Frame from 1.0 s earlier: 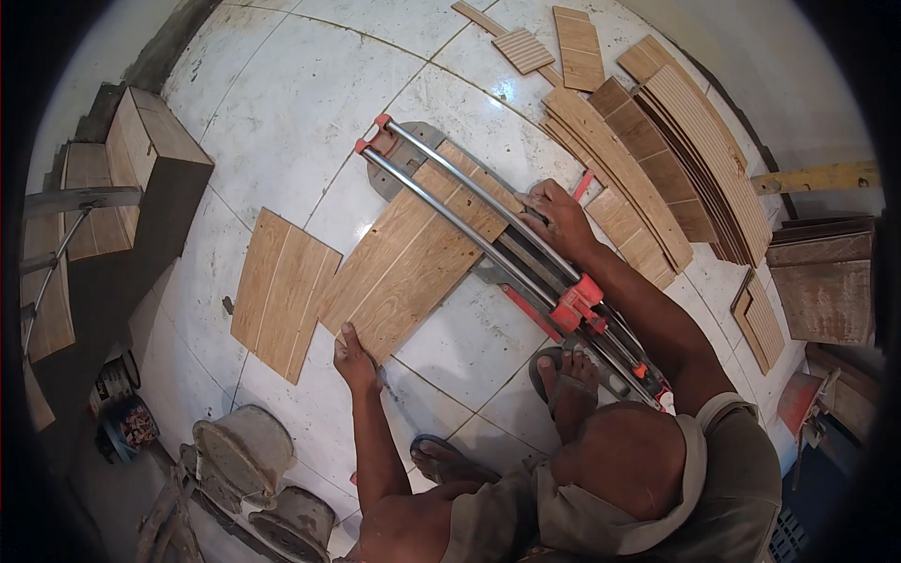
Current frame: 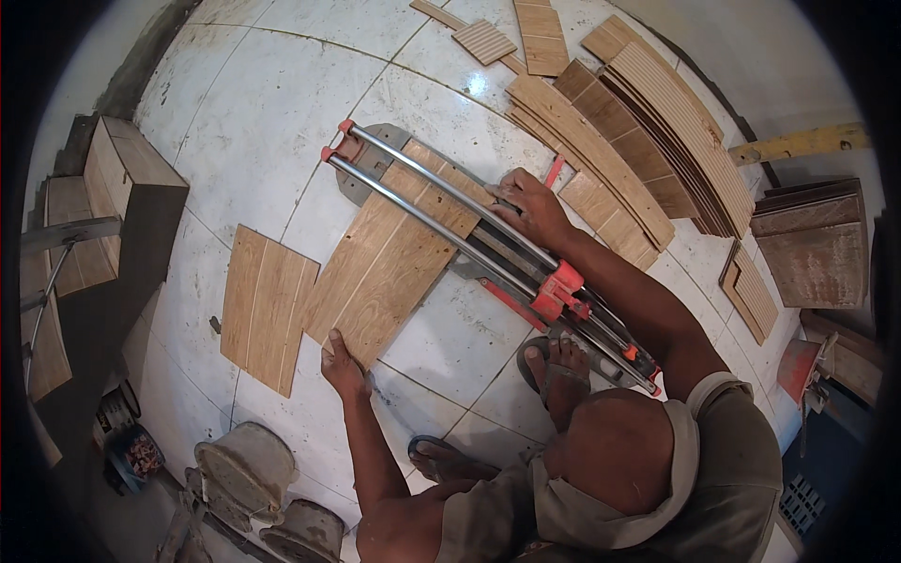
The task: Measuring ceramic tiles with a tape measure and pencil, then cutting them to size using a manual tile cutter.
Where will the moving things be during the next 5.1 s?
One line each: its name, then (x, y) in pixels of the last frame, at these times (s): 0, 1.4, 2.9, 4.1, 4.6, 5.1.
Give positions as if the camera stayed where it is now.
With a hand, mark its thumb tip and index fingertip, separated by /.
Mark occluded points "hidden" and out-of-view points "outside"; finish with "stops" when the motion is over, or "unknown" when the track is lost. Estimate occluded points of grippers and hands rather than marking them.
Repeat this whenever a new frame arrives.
red tile cutter carriage with lever handle: (588, 315) (589, 318) (514, 255) stops
right hand: (491, 214)/(488, 189) (625, 365)/(633, 348) (579, 309)/(570, 282) stops

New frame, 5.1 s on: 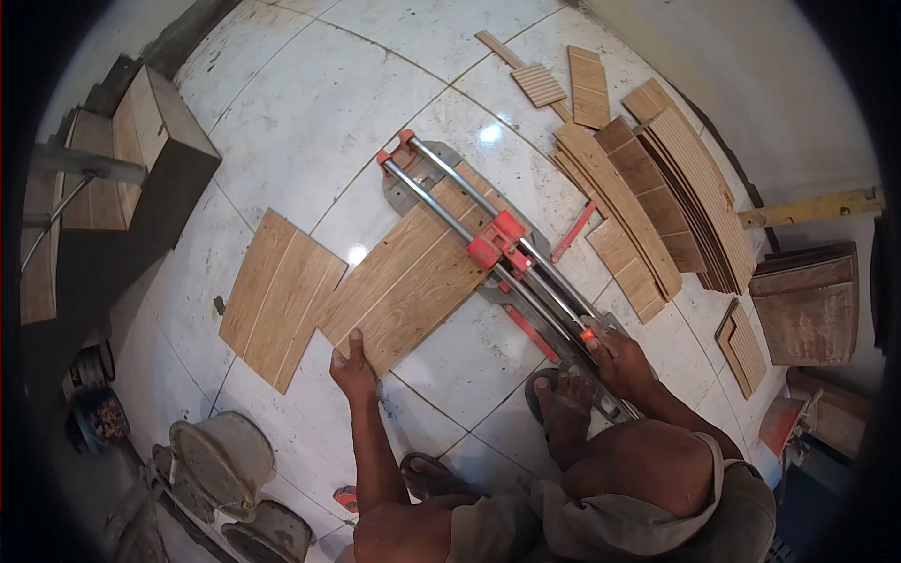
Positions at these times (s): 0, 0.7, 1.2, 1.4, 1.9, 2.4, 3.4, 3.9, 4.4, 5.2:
long wood-look ceramic tile: (412, 273) (410, 271) (409, 271) (410, 270) (412, 274) (412, 274) (410, 278) (412, 275) (414, 276) (291, 297)
red tile cutter carriage with lever handle: (541, 286) (541, 288) (540, 288) (539, 287) (541, 288) (539, 281) (456, 191) (464, 203) (574, 314) (611, 361)
left hand: (355, 332)/(355, 331) (351, 332)/(350, 332) (351, 333)/(349, 331) (351, 333)/(349, 332) (353, 332)/(353, 333) (357, 330)/(354, 331) (353, 326)/(354, 328) (354, 326)/(355, 328) (351, 328)/(354, 330) (263, 377)/(277, 372)
right hand: (594, 342)/(588, 321) (590, 345)/(584, 325) (591, 346)/(586, 324) (591, 346)/(586, 322) (593, 345)/(588, 324) (592, 337)/(586, 314) (493, 242)/(514, 226) (510, 268)/(518, 273) (621, 386)/(633, 380) (499, 233)/(515, 197)

